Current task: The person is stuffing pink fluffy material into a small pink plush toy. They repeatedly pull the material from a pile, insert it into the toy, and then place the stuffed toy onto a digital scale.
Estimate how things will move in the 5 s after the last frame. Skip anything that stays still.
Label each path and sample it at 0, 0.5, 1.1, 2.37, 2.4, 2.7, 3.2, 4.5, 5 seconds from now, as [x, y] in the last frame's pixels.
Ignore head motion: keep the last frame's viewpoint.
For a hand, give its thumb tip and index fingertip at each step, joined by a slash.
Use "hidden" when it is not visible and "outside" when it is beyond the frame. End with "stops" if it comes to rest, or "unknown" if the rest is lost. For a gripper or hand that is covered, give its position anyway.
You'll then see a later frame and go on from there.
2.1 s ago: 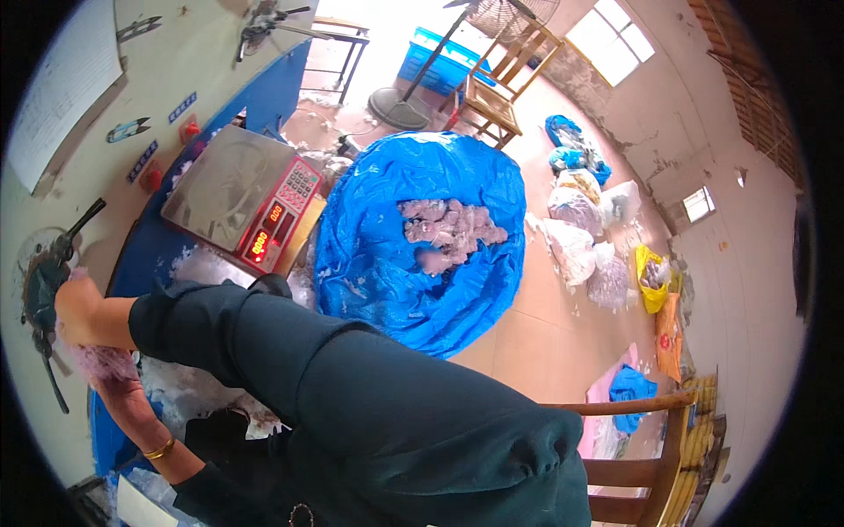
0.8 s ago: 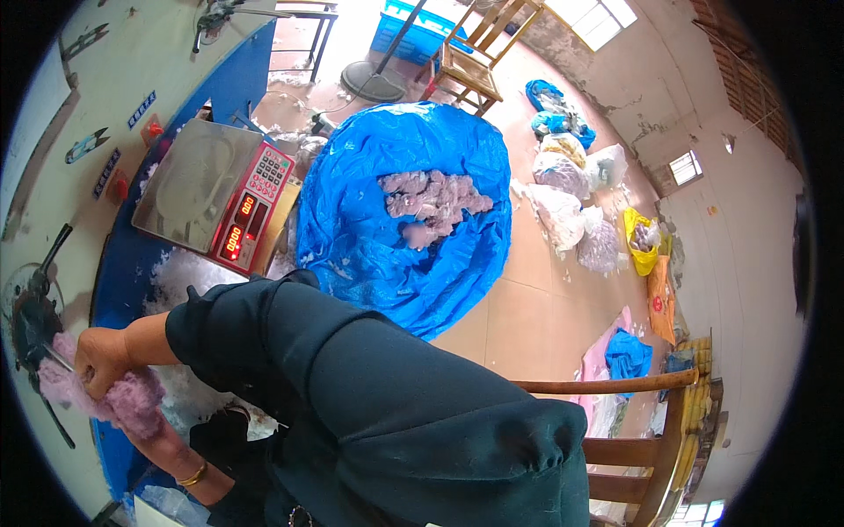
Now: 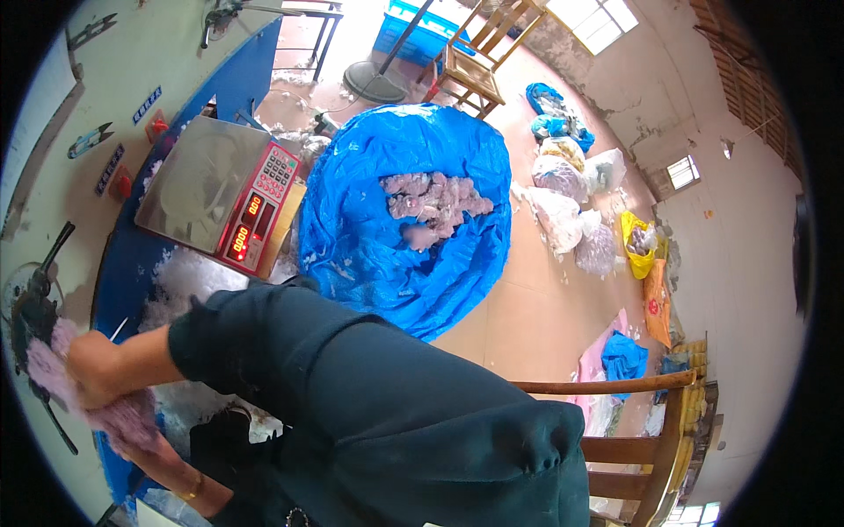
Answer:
pink plush bunny toy: [105, 406] [112, 364] [92, 401] [130, 355] [135, 327] [202, 186] [206, 178] hidden hidden
pink plush bunny toy: hidden hidden hidden hidden hidden hidden hidden outside [179, 510]
left hand: [138, 411]/[114, 399] [111, 412]/[97, 380] [119, 403]/[102, 390] [170, 448]/[146, 424] [176, 449]/[153, 422] [206, 443]/[200, 431] [214, 445]/[212, 434] outside outside
right hand: [86, 399]/[88, 384] [100, 391]/[97, 388] [134, 405]/[94, 387] [170, 379]/[134, 337] [175, 348]/[147, 317] [207, 168]/[219, 158] [191, 138]/[213, 128] [194, 379]/[176, 376] [201, 501]/[171, 499]

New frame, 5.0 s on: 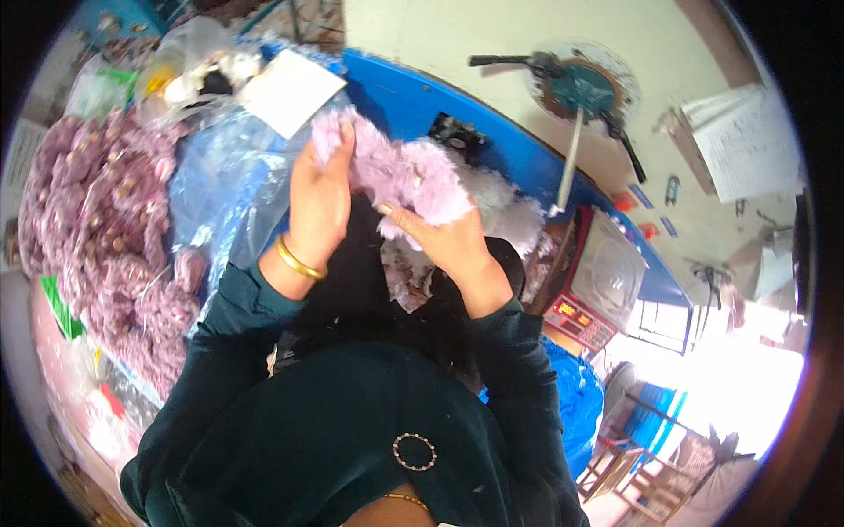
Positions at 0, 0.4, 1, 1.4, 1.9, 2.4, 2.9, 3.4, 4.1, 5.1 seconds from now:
pink plush bunny toy: [393, 171] [482, 245] [535, 261] [514, 249] [551, 242] [553, 180] [540, 201] [556, 176] [538, 221] [548, 170]
left hand: [348, 129]/[360, 130] [463, 230]/[466, 232] [501, 279]/[498, 260] [488, 278]/[493, 261] [519, 226]/[524, 214] [547, 167]/[546, 167] [537, 175]/[533, 176] [536, 206]/[542, 173] [517, 188]/[527, 190] [534, 224]/[531, 196]
right hand: [391, 206]/[405, 168] [487, 263]/[474, 243] [495, 297]/[503, 253] [490, 280]/[500, 228] [537, 256]/[549, 227] [549, 160]/[568, 150] [563, 157]/[578, 155] [588, 129]/[585, 131] [560, 236]/[534, 224] [558, 142]/[571, 154]

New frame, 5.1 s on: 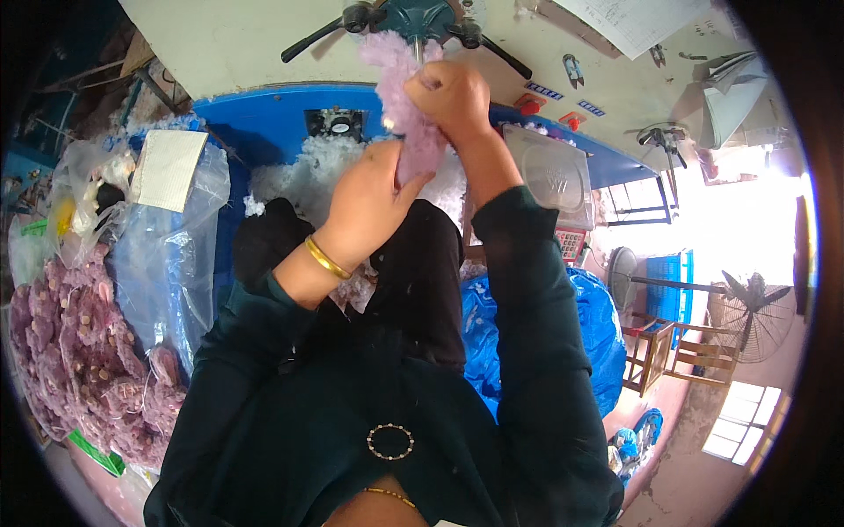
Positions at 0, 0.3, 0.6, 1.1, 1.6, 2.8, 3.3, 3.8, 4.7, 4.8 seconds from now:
pink plush bunny toy: [409, 116] [396, 145] [399, 118] [386, 103] [414, 110] [441, 152] [427, 112] [436, 109] [488, 175] [539, 179]
left hand: [419, 177]/[402, 152] [384, 150]/[400, 150] [425, 157]/[421, 168] [402, 137]/[408, 122] [425, 157]/[415, 127] [425, 129]/[446, 133] [446, 160]/[428, 135] [433, 158]/[409, 110] [341, 232]/[337, 185] [283, 226]/[273, 198]
right hand: [408, 81]/[430, 86] [407, 112]/[425, 120] [411, 79]/[425, 86] [404, 76]/[421, 93] [423, 104]/[440, 112] [454, 114]/[456, 131] [430, 183]/[430, 125] [407, 166]/[432, 115] [481, 193]/[486, 164] [539, 172]/[541, 168]

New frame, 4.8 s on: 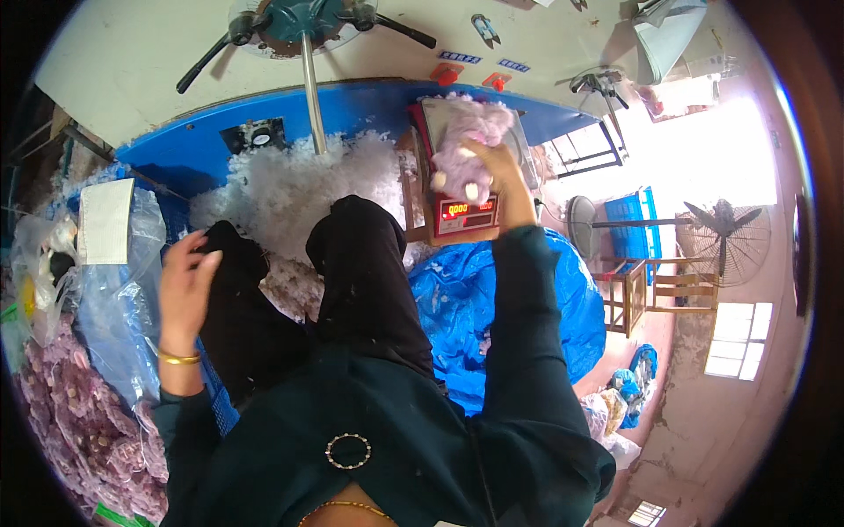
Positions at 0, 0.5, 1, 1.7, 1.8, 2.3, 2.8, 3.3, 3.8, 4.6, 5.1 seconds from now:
pink plush bunny toy: [467, 148] [481, 152] [444, 162] hidden hidden hidden hidden hidden hidden hidden hidden
pink plush bunny toy: hidden hidden [123, 416] [225, 234] [227, 233] [302, 202] [328, 167] [323, 112] [315, 140] [326, 133] [322, 185]
left hand: [214, 258]/[199, 233] [147, 404]/[136, 412] [132, 391]/[118, 400] [217, 214]/[204, 191] [223, 219]/[209, 202] [290, 239]/[298, 216] [296, 186]/[290, 176] [295, 110]/[295, 116] [286, 138]/[301, 138] [327, 180]/[298, 158] [282, 182]/[296, 165]
right hand: [463, 141]/[467, 136] [543, 151]/[541, 168] [442, 165]/[453, 152] [279, 279]/[282, 240] [271, 270]/[276, 226] [311, 241]/[294, 202] [330, 192]/[333, 169] [301, 109]/[325, 87] [323, 94]/[333, 81] [321, 87]/[339, 93] [334, 186]/[319, 186]

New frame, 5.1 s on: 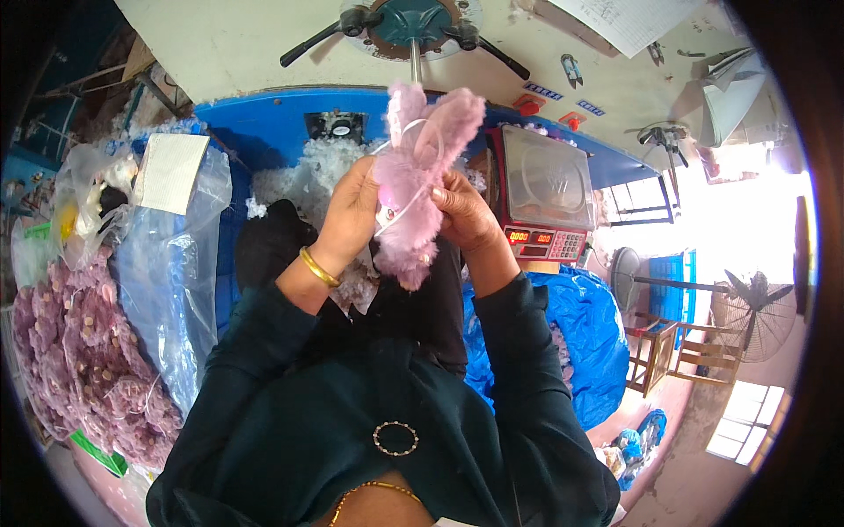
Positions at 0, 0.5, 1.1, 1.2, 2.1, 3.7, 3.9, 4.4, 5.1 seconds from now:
pink plush bunny toy: [415, 184] [399, 166] [407, 127] [404, 153] [390, 113] [417, 156] [435, 168] [406, 130] [417, 120]
left hand: [377, 172]/[391, 160] [377, 126]/[413, 134] [401, 192]/[396, 161] [398, 183]/[405, 162] [402, 148]/[411, 133] [380, 158]/[404, 150] [392, 140]/[429, 149] [423, 157]/[418, 132] [421, 170]/[401, 127]
right hand: [429, 188]/[412, 185] [401, 151]/[422, 154] [406, 104]/[431, 108] [406, 121]/[424, 127] [397, 83]/[417, 92] [419, 132]/[436, 148] [427, 131]/[442, 145] [418, 198]/[427, 132] [397, 186]/[419, 126]

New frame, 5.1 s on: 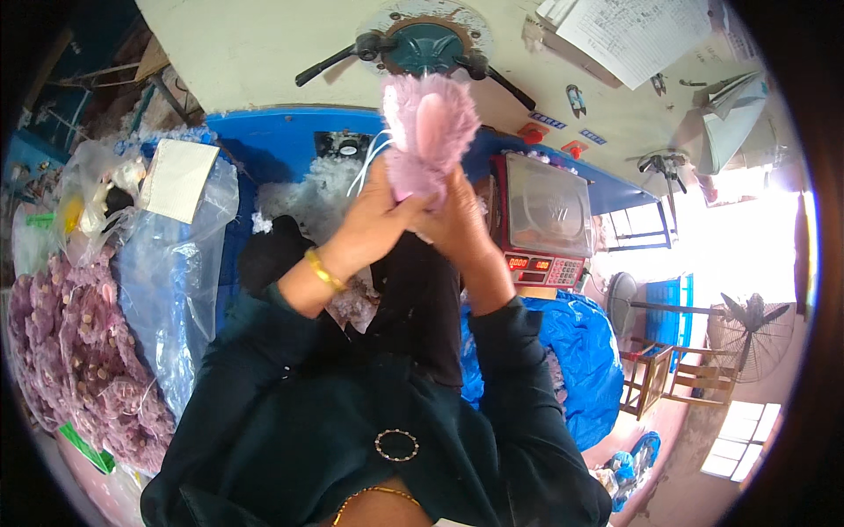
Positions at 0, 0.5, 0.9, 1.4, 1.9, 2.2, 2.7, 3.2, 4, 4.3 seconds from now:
pink plush bunny toy: [425, 148] [430, 136] [436, 216] [547, 214] [513, 203] [381, 253] [468, 132] [529, 222] hidden hidden
pink plush bunny toy: hidden hidden hidden hidden hidden hidden hidden hidden [132, 345] [123, 324]
left hand: [427, 198]/[409, 154] [441, 129]/[417, 124] [392, 251]/[391, 207] [340, 269]/[343, 262] [376, 293]/[378, 281] [412, 295]/[409, 243] [451, 197]/[433, 142] [257, 282]/[226, 261] [143, 325]/[143, 345] [140, 313]/[142, 323]
right hand: [403, 212]/[427, 154] [417, 129]/[430, 107] [435, 236]/[455, 191] [572, 210]/[585, 217] [513, 205]/[526, 200] [417, 279]/[432, 228] [437, 189]/[445, 154] [494, 251]/[511, 222] [454, 270]/[444, 247] [440, 280]/[429, 260]

